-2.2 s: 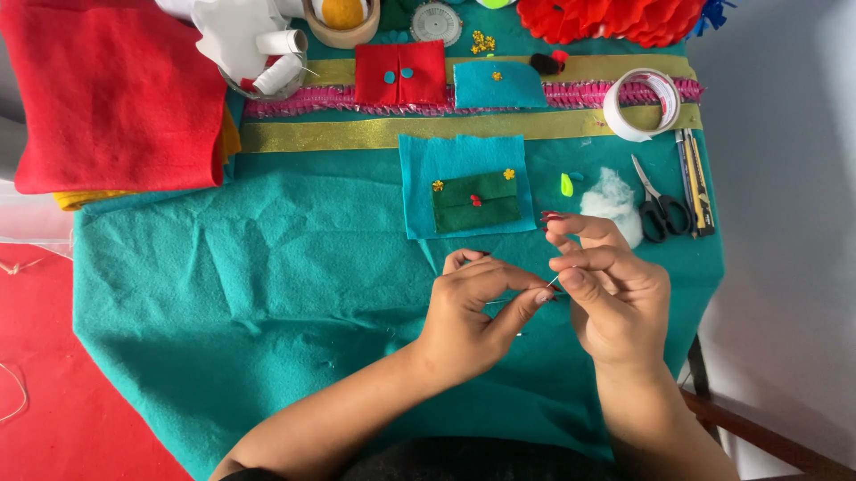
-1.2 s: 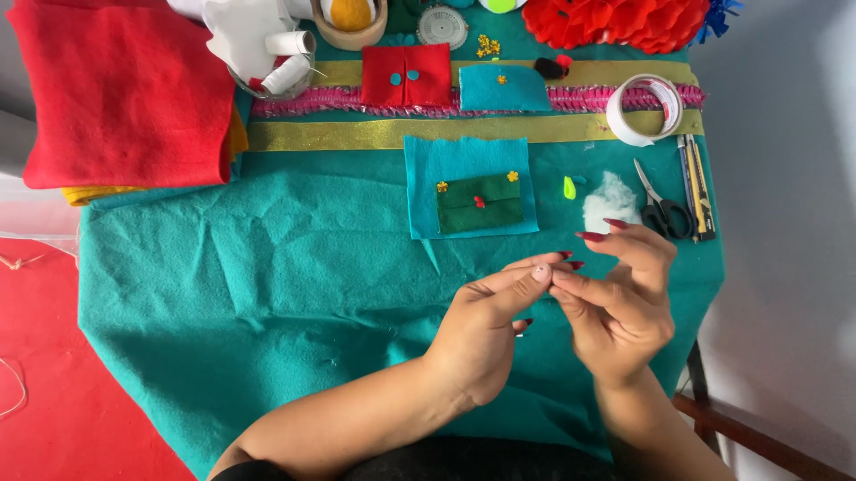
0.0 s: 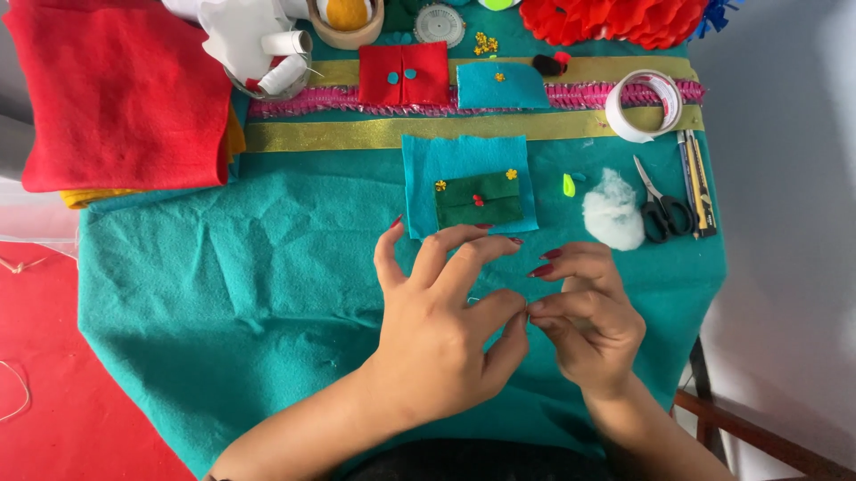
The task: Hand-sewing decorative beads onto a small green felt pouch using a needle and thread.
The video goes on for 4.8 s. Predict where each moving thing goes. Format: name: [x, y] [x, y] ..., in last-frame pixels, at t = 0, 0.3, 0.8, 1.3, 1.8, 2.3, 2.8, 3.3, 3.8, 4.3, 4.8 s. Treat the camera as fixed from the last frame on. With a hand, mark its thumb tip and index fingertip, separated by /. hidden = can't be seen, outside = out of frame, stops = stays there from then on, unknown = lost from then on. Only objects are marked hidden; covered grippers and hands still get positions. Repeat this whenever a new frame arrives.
sewing needle with white thread: [527, 315] [534, 315] [550, 304] [545, 300] [526, 284] [511, 271] [496, 282] [481, 301] [498, 288] [454, 306] [440, 292]
left hand: [519, 307]/[508, 318] [525, 312]/[511, 325] [535, 307]/[527, 318] [537, 299]/[529, 307] [552, 292]/[550, 289] [503, 248]/[517, 260] [483, 239]/[503, 254] [466, 226]/[478, 239] [371, 197]/[451, 175] [282, 192]/[366, 148] [64, 237]/[157, 133]
right hand: [540, 316]/[532, 315] [542, 315]/[540, 315] [549, 311]/[565, 301] [563, 301]/[547, 310] [554, 296]/[524, 281] [512, 284]/[497, 296] [501, 303]/[486, 313] [496, 323]/[482, 335] [506, 309]/[491, 322] [466, 342]/[450, 347] [500, 329]/[483, 322]

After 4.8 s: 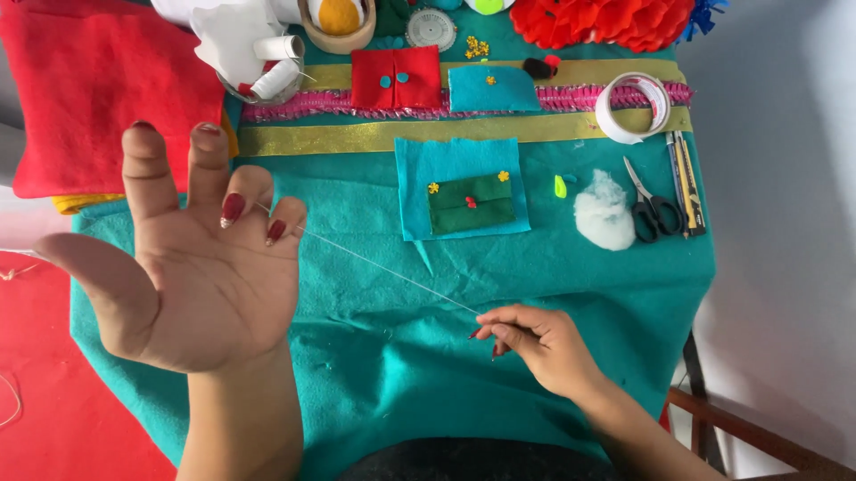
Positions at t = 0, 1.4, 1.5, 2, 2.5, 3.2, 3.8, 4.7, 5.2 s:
sewing needle with white thread: [435, 293] [516, 270] [523, 272] hidden hidden hidden hidden [525, 269] [462, 303]
black-handled scissors: [647, 203] [647, 203] [647, 203] [647, 200] [681, 210] [633, 255] [653, 251] [656, 219] [656, 219]
white cotton wad: [603, 212] [603, 212] [603, 212] [603, 212] [603, 212] [603, 212] [603, 212] [596, 223] [655, 102]
left hand: [59, 242]/[151, 138] [512, 277]/[523, 272] [524, 278]/[532, 287] [519, 258]/[537, 264] [544, 190]/[554, 194] [601, 188]/[595, 173] [618, 180]/[610, 162] [523, 257]/[532, 229] [448, 296]/[453, 283]
right hand: [495, 329]/[478, 322] [525, 264]/[521, 267] [531, 263]/[525, 264] [646, 224]/[664, 208] [669, 224]/[687, 216] [629, 266]/[641, 296] [642, 260]/[653, 287] [606, 229]/[608, 215] [658, 109]/[674, 108]

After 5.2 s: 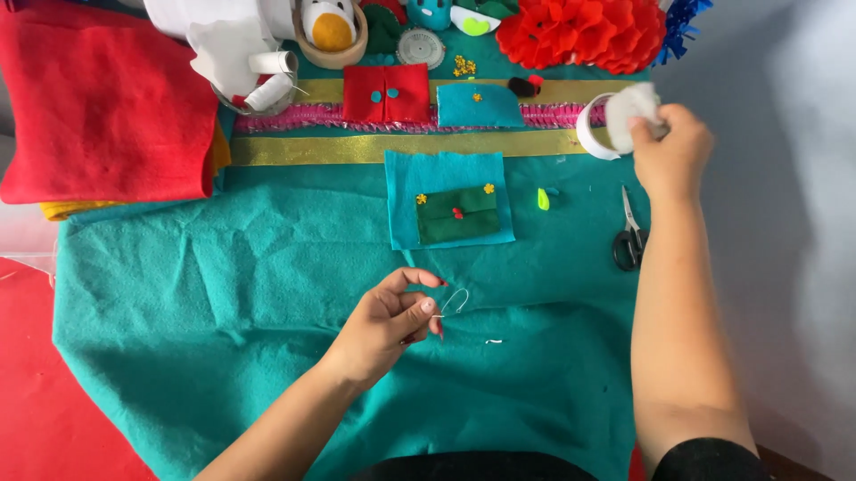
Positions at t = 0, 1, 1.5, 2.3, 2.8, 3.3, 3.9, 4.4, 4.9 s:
sewing needle with white thread: [448, 306] [493, 394] [492, 335] [576, 204] [535, 223] [535, 210] [536, 207] [541, 195] [536, 196]
green felt pouch: [457, 215] [457, 215] [457, 215] [457, 215] [460, 200] [461, 202] [463, 186] stops
left hand: [434, 299]/[439, 287] [488, 370]/[494, 337] [419, 322]/[425, 310] [456, 236]/[434, 170] [469, 185]/[451, 174] [459, 197]/[451, 173] [459, 177]/[474, 155] [461, 178]/[471, 170] [461, 179]/[467, 171]
right hand: [634, 120]/[649, 119] [473, 377]/[473, 395] [584, 251]/[575, 295] [598, 196]/[602, 177] [551, 232]/[551, 231] [554, 218]/[555, 219] [557, 214]/[553, 212] [562, 210]/[562, 208] [599, 205]/[599, 205]

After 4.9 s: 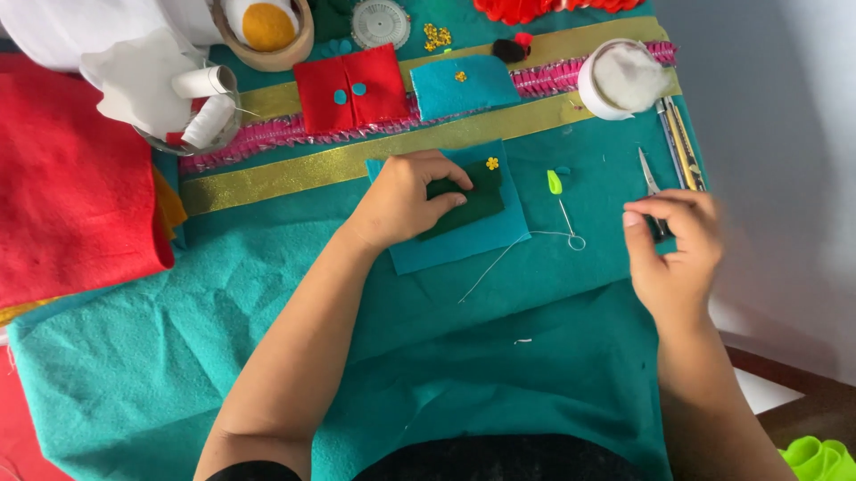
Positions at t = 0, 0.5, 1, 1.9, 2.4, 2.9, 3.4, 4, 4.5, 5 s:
black-handled scissors: [655, 196] [655, 196] [655, 196] [655, 196] [655, 196] [659, 206] [693, 130] [286, 95] hidden hidden
green felt pouch: [463, 198] [456, 197] [463, 201] [434, 214] stops
left hand: [464, 198]/[470, 188] [462, 198]/[468, 186] [466, 199]/[471, 189] [244, 105]/[277, 94] [256, 101]/[272, 86] [267, 105]/[284, 92] [273, 103]/[294, 93] [278, 107]/[301, 114] [301, 111]/[301, 129] [301, 116]/[301, 135]
right hand: [631, 209]/[630, 207] [524, 346]/[525, 345] [666, 184]/[660, 170] [651, 234]/[677, 226] [712, 201]/[718, 158] [650, 231]/[671, 221] [682, 174]/[736, 114] [310, 88]/[307, 55] [271, 75]/[274, 95] [256, 80]/[263, 92]

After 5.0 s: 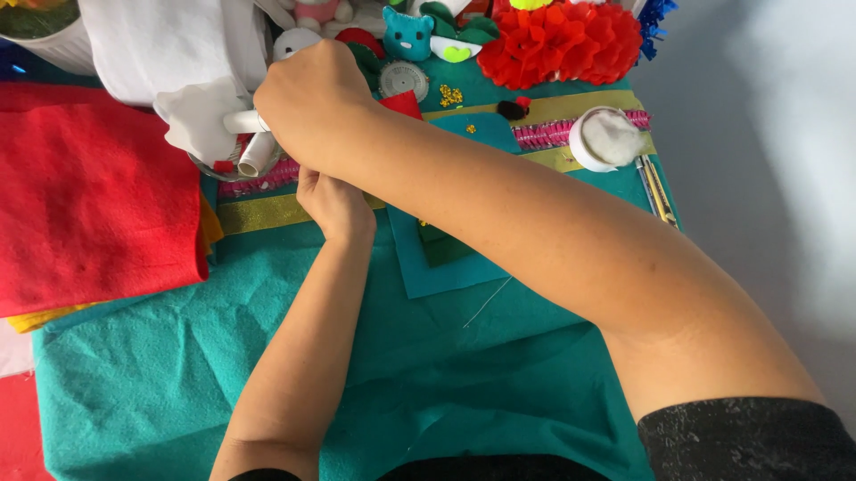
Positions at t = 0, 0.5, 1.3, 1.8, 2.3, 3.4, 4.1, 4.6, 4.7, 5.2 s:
black-handled scissors: hidden hidden [280, 130] [625, 169] [620, 212] [628, 215] stops
short piece of white thread: hidden hidden hidden [426, 160] [478, 223] [467, 219] stops
left hand: [337, 149]/[336, 165] [338, 151]/[339, 167] [334, 152]/[335, 170] [423, 162]/[426, 168] [462, 231]/[451, 249] [456, 236]/[449, 229] [455, 234]/[447, 230] [456, 226]/[455, 223] [455, 227]/[454, 229] [455, 227]/[453, 231]
right hand: [302, 118]/[308, 127] [289, 115]/[298, 121] [303, 94]/[305, 102] [625, 192]/[646, 173] [633, 197]/[639, 204] [481, 219]/[479, 220] [479, 221]/[479, 221] [476, 222]/[479, 224] [477, 224]/[478, 225] [479, 217]/[485, 216]

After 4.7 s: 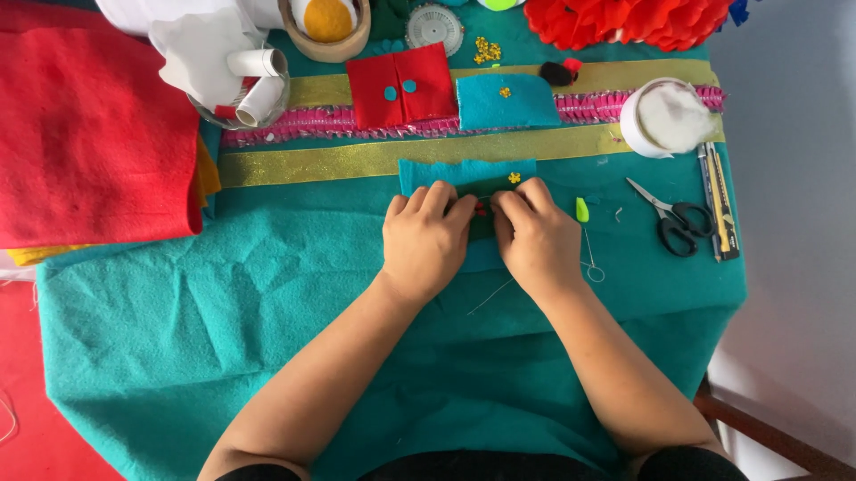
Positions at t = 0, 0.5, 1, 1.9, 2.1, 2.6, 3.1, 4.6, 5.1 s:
left hand: [469, 207]/[467, 209] [468, 207]/[466, 212] [468, 206]/[466, 212] [463, 220]/[460, 217] [465, 235]/[459, 228] [455, 226]/[455, 214] [449, 227]/[455, 212] [468, 218]/[466, 218] [469, 217]/[469, 219]
right hand: [495, 206]/[496, 207] [498, 198]/[505, 198] [498, 208]/[508, 216] [492, 220]/[499, 224] [496, 227]/[504, 222] [497, 237]/[468, 225] [498, 241]/[491, 231] [495, 202]/[499, 205] [501, 221]/[500, 222]

